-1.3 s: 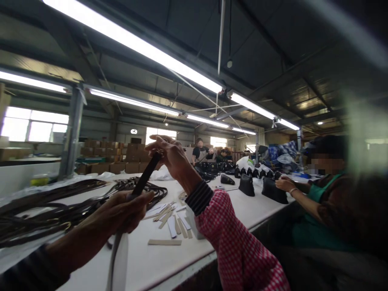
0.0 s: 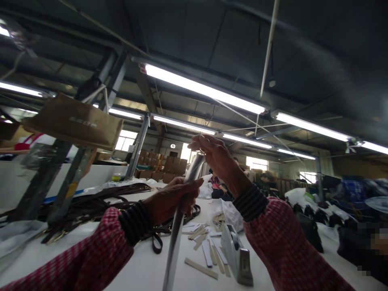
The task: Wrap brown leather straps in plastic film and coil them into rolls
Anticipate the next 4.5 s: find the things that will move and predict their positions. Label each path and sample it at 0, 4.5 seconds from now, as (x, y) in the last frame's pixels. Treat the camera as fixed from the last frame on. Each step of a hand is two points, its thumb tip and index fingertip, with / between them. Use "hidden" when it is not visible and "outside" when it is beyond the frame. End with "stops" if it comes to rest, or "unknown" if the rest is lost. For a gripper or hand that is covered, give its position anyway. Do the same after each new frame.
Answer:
brown leather strap in plastic film: (187, 186) (189, 232)
left hand: (205, 183)/(194, 197) (191, 220)/(189, 234)
right hand: (200, 136)/(195, 140) outside

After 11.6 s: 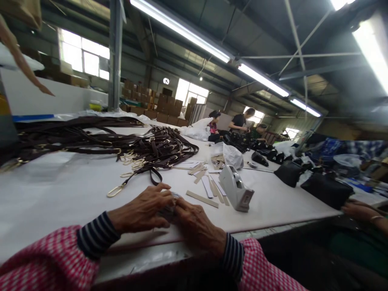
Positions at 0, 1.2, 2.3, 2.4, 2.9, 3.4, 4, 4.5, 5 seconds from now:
brown leather strap in plastic film: (170, 208) (166, 205) (170, 189) (168, 189) (165, 192) (165, 192) (164, 191) (162, 191) hidden
cardboard paper strip: (202, 199) hidden (197, 195) (197, 194) (196, 198) (197, 197) (196, 193) (176, 196) (174, 194)
left hand: (166, 219)/(173, 211) (163, 216)/(167, 208) (171, 193)/(162, 199) (170, 187)/(163, 196) (166, 186)/(164, 190) (164, 186)/(167, 187) (162, 185)/(165, 185) (158, 180)/(162, 183) unknown
right hand: (176, 215)/(169, 215) (176, 208)/(175, 207) (208, 200)/(207, 204) (209, 200)/(208, 203) (208, 202)/(206, 206) (209, 202)/(206, 204) (206, 195)/(204, 196) (191, 202)/(188, 204) (187, 198)/(186, 207)

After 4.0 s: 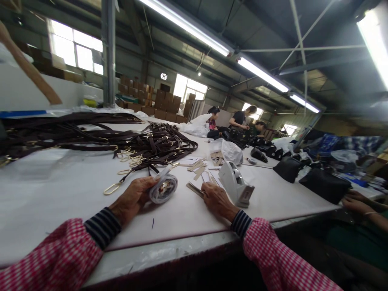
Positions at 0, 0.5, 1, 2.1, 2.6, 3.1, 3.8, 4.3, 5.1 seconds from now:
brown leather strap in plastic film: (163, 188) (161, 188) hidden (163, 191) (165, 195) (162, 195) (164, 194) (165, 194) (167, 193)
cardboard paper strip: (196, 190) (176, 193) (173, 191) hidden hidden hidden (165, 200) (164, 198) (164, 205)
right hand: (206, 191)/(204, 193) (192, 199)/(188, 201) (187, 195)/(186, 204) (167, 208)/(165, 212) (169, 204)/(167, 209) (163, 204)/(166, 194) (168, 198)/(164, 201) (169, 199)/(166, 202) (170, 215)/(164, 209)

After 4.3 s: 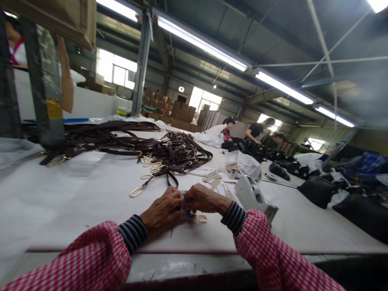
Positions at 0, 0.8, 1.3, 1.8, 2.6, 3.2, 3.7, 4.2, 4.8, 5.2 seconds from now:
brown leather strap in plastic film: (184, 204) (186, 203) (185, 205) (186, 204) (185, 204) (186, 204) (185, 201) (181, 193) (182, 194) (180, 190)
cardboard paper strip: (184, 208) (183, 214) (183, 215) (183, 214) (185, 213) (185, 213) (185, 208) (182, 195) (183, 195) (181, 191)
left hand: (187, 212)/(190, 212) (182, 215)/(182, 215) (187, 216)/(182, 213) (186, 217)/(180, 213) (184, 214)/(180, 214) (185, 215)/(181, 214) (184, 209)/(178, 208) (180, 196)/(176, 200) (181, 197)/(178, 199) (182, 192)/(177, 199)
right hand: (188, 208)/(185, 212) (189, 226)/(183, 219) (192, 229)/(183, 216) (193, 231)/(184, 219) (277, 200)/(275, 207) (276, 203)/(273, 205) (278, 210)/(282, 216) (276, 223)/(280, 230) (194, 197)/(197, 205) (183, 190)/(188, 198)

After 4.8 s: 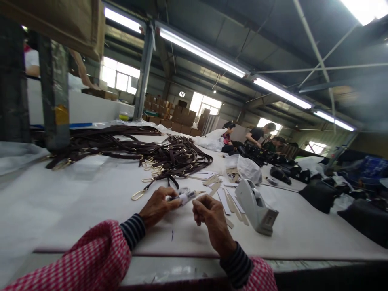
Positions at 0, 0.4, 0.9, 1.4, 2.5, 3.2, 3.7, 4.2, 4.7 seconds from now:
brown leather strap in plastic film: (182, 196) (180, 193) (177, 191) (175, 191) (183, 206) (150, 233) hidden hidden hidden
cardboard paper strip: (184, 198) (181, 194) (179, 192) (177, 186) hidden (151, 248) hidden hidden hidden
left hand: (182, 200)/(178, 202) (182, 195)/(177, 202) (178, 196)/(174, 197) (176, 184)/(173, 194) (185, 215)/(180, 215) (142, 253)/(138, 261) unknown
right hand: (194, 199)/(197, 207) (184, 192)/(189, 201) (181, 192)/(187, 199) (180, 187)/(181, 195) (192, 221)/(186, 203) (199, 229)/(196, 233) unknown

